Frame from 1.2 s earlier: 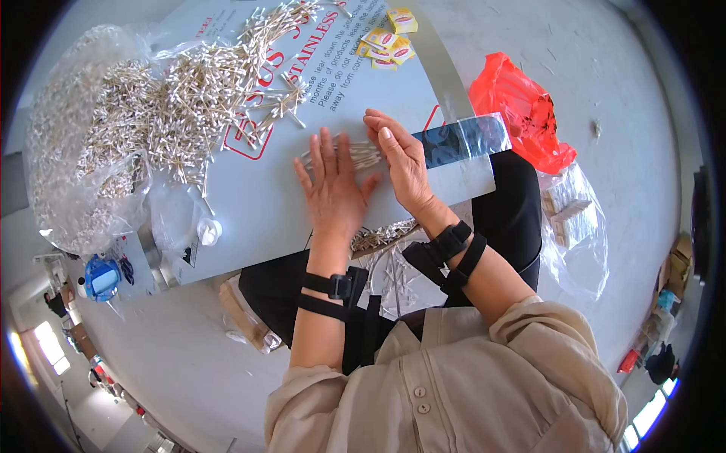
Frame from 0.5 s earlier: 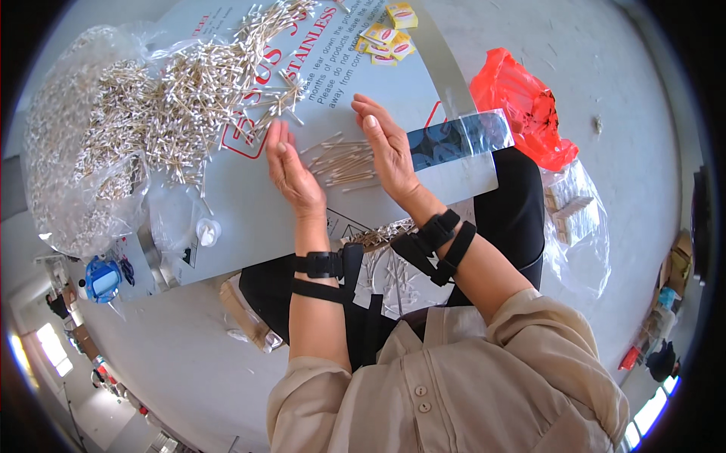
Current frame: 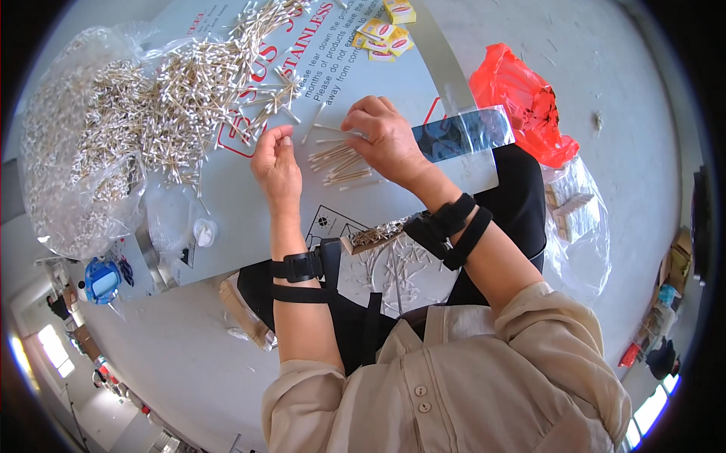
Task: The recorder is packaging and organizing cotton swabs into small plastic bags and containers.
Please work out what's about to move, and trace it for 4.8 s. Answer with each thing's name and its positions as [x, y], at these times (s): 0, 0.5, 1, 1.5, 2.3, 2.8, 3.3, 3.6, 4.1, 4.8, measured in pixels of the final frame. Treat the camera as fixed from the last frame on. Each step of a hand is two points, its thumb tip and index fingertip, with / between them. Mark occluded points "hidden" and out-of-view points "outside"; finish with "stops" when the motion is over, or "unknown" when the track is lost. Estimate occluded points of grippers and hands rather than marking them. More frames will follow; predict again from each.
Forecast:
small bunch of cotton swabs: [343, 163] [348, 165] [351, 154] [351, 167] [352, 166] [354, 165] [366, 158] [367, 156] [363, 155] [360, 151]
left hand: [287, 138]/[287, 127] [323, 127]/[323, 123] [378, 174]/[343, 133] [303, 160]/[279, 139] [309, 157]/[287, 134] [346, 182]/[314, 135] [329, 160]/[314, 131] [356, 185]/[356, 172] [356, 190]/[357, 188] [353, 197]/[356, 193]
right hand: [351, 137]/[350, 128] [364, 153]/[365, 151] [403, 145]/[391, 135] [391, 139]/[378, 121] [394, 125]/[378, 110] [401, 137]/[384, 122] [402, 119]/[387, 103] [429, 138]/[415, 124] [424, 160]/[414, 149] [433, 153]/[418, 145]

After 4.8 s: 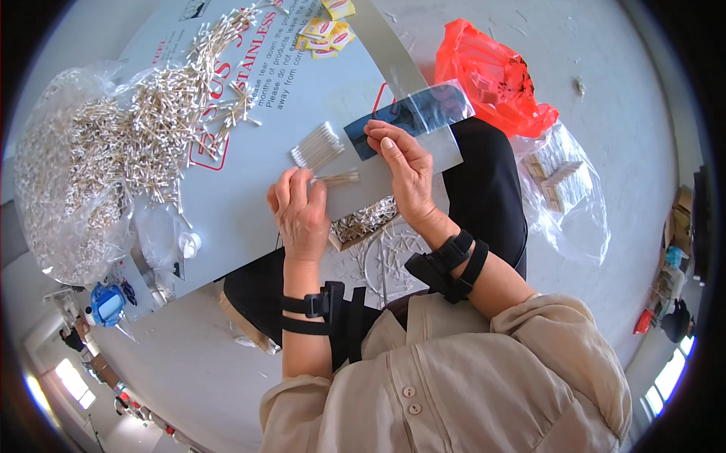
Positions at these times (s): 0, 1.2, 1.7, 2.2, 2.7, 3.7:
small bunch of cotton swabs: [318, 148] hidden [332, 143] [356, 139] [354, 139] [349, 142]
right hand: [385, 139]/[371, 133] [391, 115]/[368, 105] [360, 108]/[345, 94] [378, 98]/[360, 85] [376, 102]/[355, 93] [375, 117]/[367, 97]

